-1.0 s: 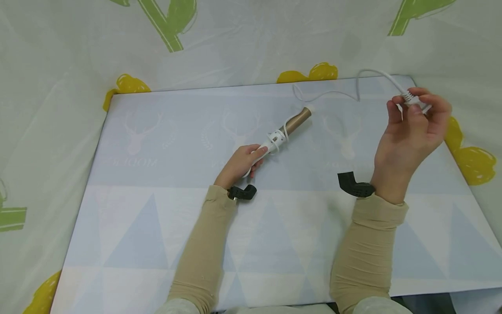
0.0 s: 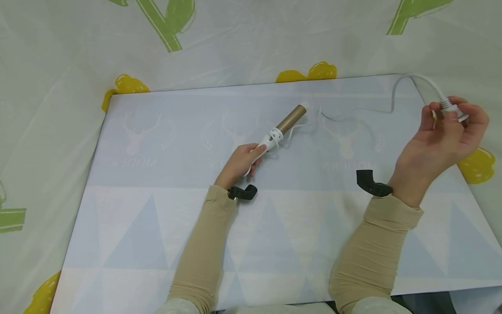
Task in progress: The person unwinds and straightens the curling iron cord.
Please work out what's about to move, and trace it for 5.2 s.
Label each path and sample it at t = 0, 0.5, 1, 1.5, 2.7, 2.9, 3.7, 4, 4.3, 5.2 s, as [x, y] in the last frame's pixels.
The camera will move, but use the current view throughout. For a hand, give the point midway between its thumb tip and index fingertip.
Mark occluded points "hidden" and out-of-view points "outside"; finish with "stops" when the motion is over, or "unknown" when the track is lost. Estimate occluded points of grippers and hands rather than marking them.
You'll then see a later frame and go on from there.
white and gold curling iron: [275, 136] [275, 134] [275, 133] [275, 134] [280, 142] [282, 145] [283, 148] stops
white power cord with plug: [452, 111] [401, 111] [337, 123] [308, 130] [323, 132] [329, 131] [342, 115] [321, 114] [314, 110] [296, 112]
left hand: [263, 152] [262, 151] [262, 150] [263, 150] [264, 157] [264, 160] [265, 161] stops
right hand: [456, 110] [403, 104] [335, 116] [306, 123] [319, 122] [327, 120] [338, 109] [318, 107] [311, 105] [292, 110]

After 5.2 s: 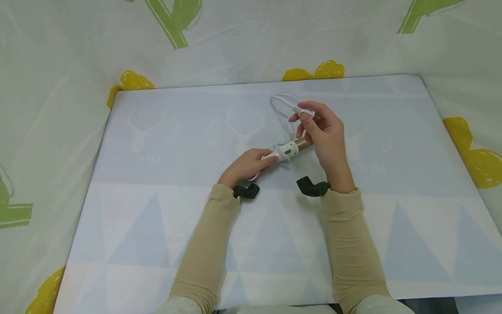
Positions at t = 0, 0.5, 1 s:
white power cord with plug: [304, 113] [317, 109] [344, 101]
right hand: [300, 110] [311, 105] [342, 96]

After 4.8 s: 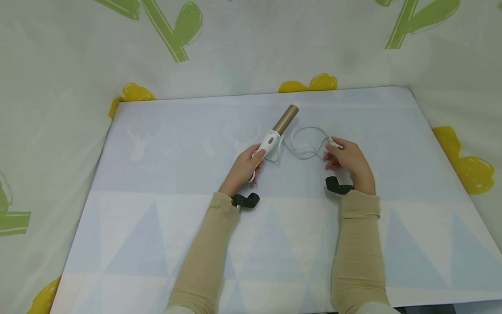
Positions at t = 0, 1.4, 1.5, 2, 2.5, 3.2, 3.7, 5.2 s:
white and gold curling iron: [272, 139] [274, 138] [273, 138] [276, 142] [279, 146] [288, 159] [289, 161] [265, 140]
white power cord with plug: [334, 144] [352, 138] [351, 138] [337, 136] [318, 134] [344, 128] [357, 124] [372, 119]
left hand: [264, 148] [263, 147] [263, 147] [265, 150] [266, 153] [272, 156] [273, 157] [253, 141]
right hand: [329, 140] [347, 133] [348, 132] [329, 133] [311, 135] [336, 125] [349, 120] [364, 119]

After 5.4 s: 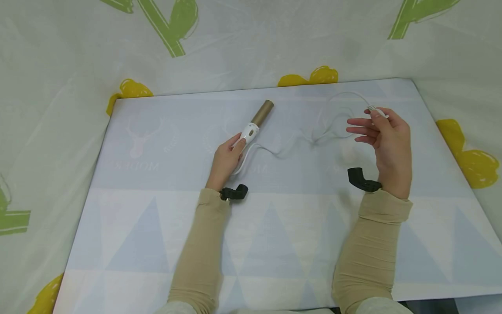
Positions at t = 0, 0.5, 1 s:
white and gold curling iron: [251, 132] [231, 128] [197, 129]
white power cord with plug: [379, 113] [398, 112] [421, 117]
left hand: [242, 135] [223, 133] [188, 135]
right hand: [368, 113] [388, 111] [417, 113]

